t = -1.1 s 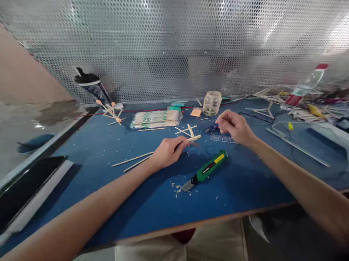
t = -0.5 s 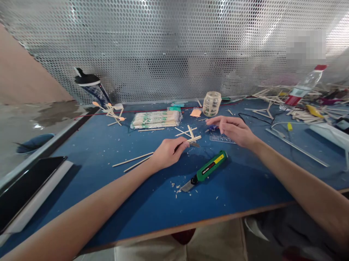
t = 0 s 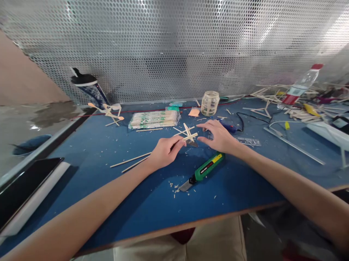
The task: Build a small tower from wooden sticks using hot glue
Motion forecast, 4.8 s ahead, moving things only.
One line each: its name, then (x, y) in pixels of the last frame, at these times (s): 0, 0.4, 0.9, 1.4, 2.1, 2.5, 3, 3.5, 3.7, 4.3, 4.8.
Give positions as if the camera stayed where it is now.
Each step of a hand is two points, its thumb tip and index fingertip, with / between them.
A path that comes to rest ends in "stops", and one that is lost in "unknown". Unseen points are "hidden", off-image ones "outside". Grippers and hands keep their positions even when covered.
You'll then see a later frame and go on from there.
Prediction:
glued wooden stick frame: (189, 135) (189, 135) (181, 128) (185, 130) (184, 132) (184, 134) (186, 136) (188, 136) (187, 136) (188, 138) (189, 138)
left hand: (183, 142)/(185, 147) (181, 139)/(182, 147) (177, 134)/(178, 140) (177, 134)/(175, 140) (176, 135)/(175, 142) (176, 136)/(175, 143) (177, 138)/(177, 144) (180, 141)/(179, 145) stops
right hand: (200, 139)/(197, 128) (212, 122)/(210, 125) (204, 122)/(203, 125) (204, 127)/(199, 130) (201, 125)/(200, 128) (229, 101)/(224, 108) (200, 130)/(191, 131) (192, 136)/(195, 147) (193, 135)/(189, 138) (189, 140)/(192, 147) (190, 140)/(193, 147)

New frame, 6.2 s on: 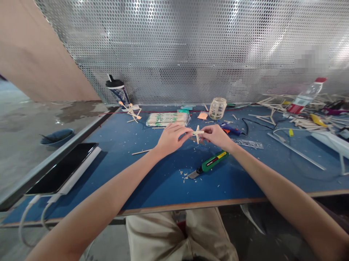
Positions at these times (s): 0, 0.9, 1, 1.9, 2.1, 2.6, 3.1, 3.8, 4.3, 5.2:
glued wooden stick frame: (198, 133) (213, 117) (211, 118) (197, 132) (197, 132) (199, 133) (203, 129) (202, 132) stops
left hand: (191, 135)/(193, 132) (188, 131)/(187, 131) (187, 130)/(187, 130) (188, 134)/(193, 130) (188, 134)/(193, 129) (190, 136)/(195, 131) (184, 126)/(187, 125) (192, 137)/(193, 136) stops
right hand: (199, 135)/(199, 138) (209, 119)/(209, 126) (208, 121)/(209, 127) (201, 131)/(202, 136) (200, 132)/(201, 136) (201, 134)/(202, 138) (203, 130)/(205, 135) (201, 134)/(201, 137) (201, 133)/(202, 137) (198, 136)/(196, 137)

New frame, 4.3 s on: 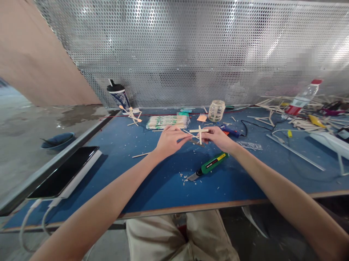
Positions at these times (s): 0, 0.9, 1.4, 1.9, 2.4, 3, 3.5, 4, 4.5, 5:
glued wooden stick frame: (200, 133) (200, 135) (200, 140) (198, 137) (198, 135) (198, 136) (192, 130) (194, 130) (193, 137) (195, 146)
left hand: (191, 139)/(192, 138) (192, 140)/(193, 137) (190, 140)/(194, 139) (191, 138)/(191, 137) (192, 138)/(191, 137) (191, 138)/(191, 138) (191, 135)/(192, 135) (185, 129)/(188, 130) (187, 136)/(191, 133) (195, 146)/(198, 145)
right hand: (200, 136)/(201, 139) (197, 139)/(196, 140) (197, 141)/(199, 139) (196, 138)/(196, 143) (196, 138)/(203, 135) (198, 139)/(200, 134) (202, 132)/(198, 129) (201, 133)/(198, 132) (200, 141)/(197, 141) (201, 143)/(200, 144)

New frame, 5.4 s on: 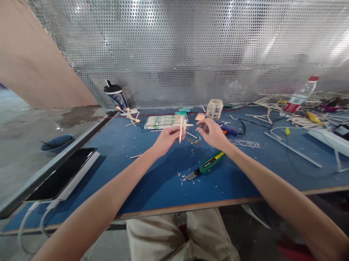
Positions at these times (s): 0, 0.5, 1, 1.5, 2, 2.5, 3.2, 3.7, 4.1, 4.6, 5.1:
glued wooden stick frame: (182, 128) (175, 122) (174, 121) (174, 122) (179, 125) (182, 126) (182, 126) (183, 126) (182, 126) (158, 112) (157, 117)
short wooden stick: (190, 134) (189, 135) (192, 121) (190, 128) (189, 132) (191, 135) (192, 135) (191, 136) (191, 135) (191, 146) (198, 137)
left hand: (185, 132)/(187, 130) (178, 123)/(178, 120) (175, 123)/(176, 121) (176, 125)/(177, 124) (181, 129)/(181, 128) (183, 131)/(183, 129) (182, 130)/(184, 129) (182, 131)/(183, 129) (181, 129)/(182, 128) (160, 116)/(161, 116) (158, 121)/(159, 120)
right hand: (198, 129)/(198, 126) (196, 136)/(198, 137) (203, 126)/(199, 125) (201, 131)/(197, 130) (194, 137)/(191, 135) (193, 138)/(190, 140) (192, 139)/(191, 141) (193, 139)/(191, 141) (192, 139)/(191, 141) (194, 146)/(192, 150) (196, 133)/(195, 138)

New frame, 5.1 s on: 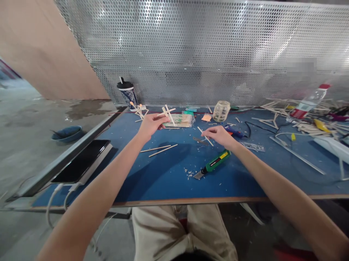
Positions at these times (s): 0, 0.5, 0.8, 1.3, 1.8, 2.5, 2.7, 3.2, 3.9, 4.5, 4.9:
glued wooden stick frame: (168, 115) (157, 111) (156, 111) (159, 112) (166, 117) (166, 115) (165, 114) (163, 113) (169, 117) stops
long wooden stick: (155, 149) (155, 149) (156, 153) (189, 136) (206, 124) (189, 135) (182, 140) (182, 145) (188, 139) (186, 140) (188, 138)
long wooden stick: (163, 150) (163, 150) (160, 152) (189, 137) (206, 125) (181, 146) (181, 146) (181, 146) (186, 139) stops
left hand: (169, 118)/(169, 118) (159, 117)/(161, 117) (159, 116)/(161, 116) (161, 117)/(163, 116) (170, 122)/(170, 121) (173, 121)/(173, 120) (171, 120)/(172, 119) (168, 119)/(169, 118) (174, 122)/(175, 121) stops
right hand: (204, 133)/(202, 137) (173, 148)/(171, 143) (169, 150)/(168, 152) (198, 140)/(195, 142) (202, 132)/(202, 131) (192, 141)/(191, 140) (184, 143)/(185, 144) (181, 148)/(183, 146) (189, 142)/(186, 142) stops

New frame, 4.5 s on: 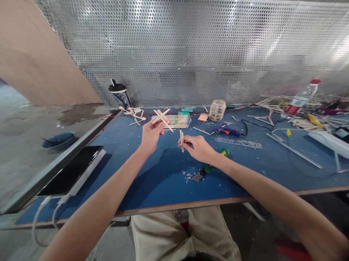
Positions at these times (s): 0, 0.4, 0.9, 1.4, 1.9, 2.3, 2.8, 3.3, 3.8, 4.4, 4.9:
glued wooden stick frame: (162, 118) (164, 120) (170, 123) (174, 125) (174, 124) (180, 127) (182, 129) (182, 129) (183, 130) (186, 130) (188, 132)
long wooden stick: (183, 141) (185, 140) (187, 140) (187, 141) (188, 142) (186, 144) (184, 146) (184, 147) (185, 146) (191, 139) (193, 138)
long wooden stick: (182, 141) (184, 140) (185, 140) (185, 142) (189, 150) (187, 153) (184, 154) (183, 153) (182, 152) (183, 149) (184, 150)
left hand: (168, 122)/(168, 123) (169, 123)/(170, 122) (174, 127)/(175, 125) (176, 128)/(178, 127) (177, 128)/(179, 126) (180, 130)/(183, 130) (182, 132)/(184, 130) (183, 133)/(185, 130) (182, 133)/(184, 130) (184, 134)/(185, 130) (186, 134)/(187, 131)
right hand: (183, 144)/(179, 146) (185, 143)/(182, 146) (186, 139)/(183, 142) (185, 141)/(183, 144) (184, 140)/(183, 144) (183, 141)/(182, 145) (183, 142)/(181, 142) (182, 142)/(183, 143) (182, 142)/(183, 143) (192, 139)/(193, 146) (193, 139)/(188, 141)

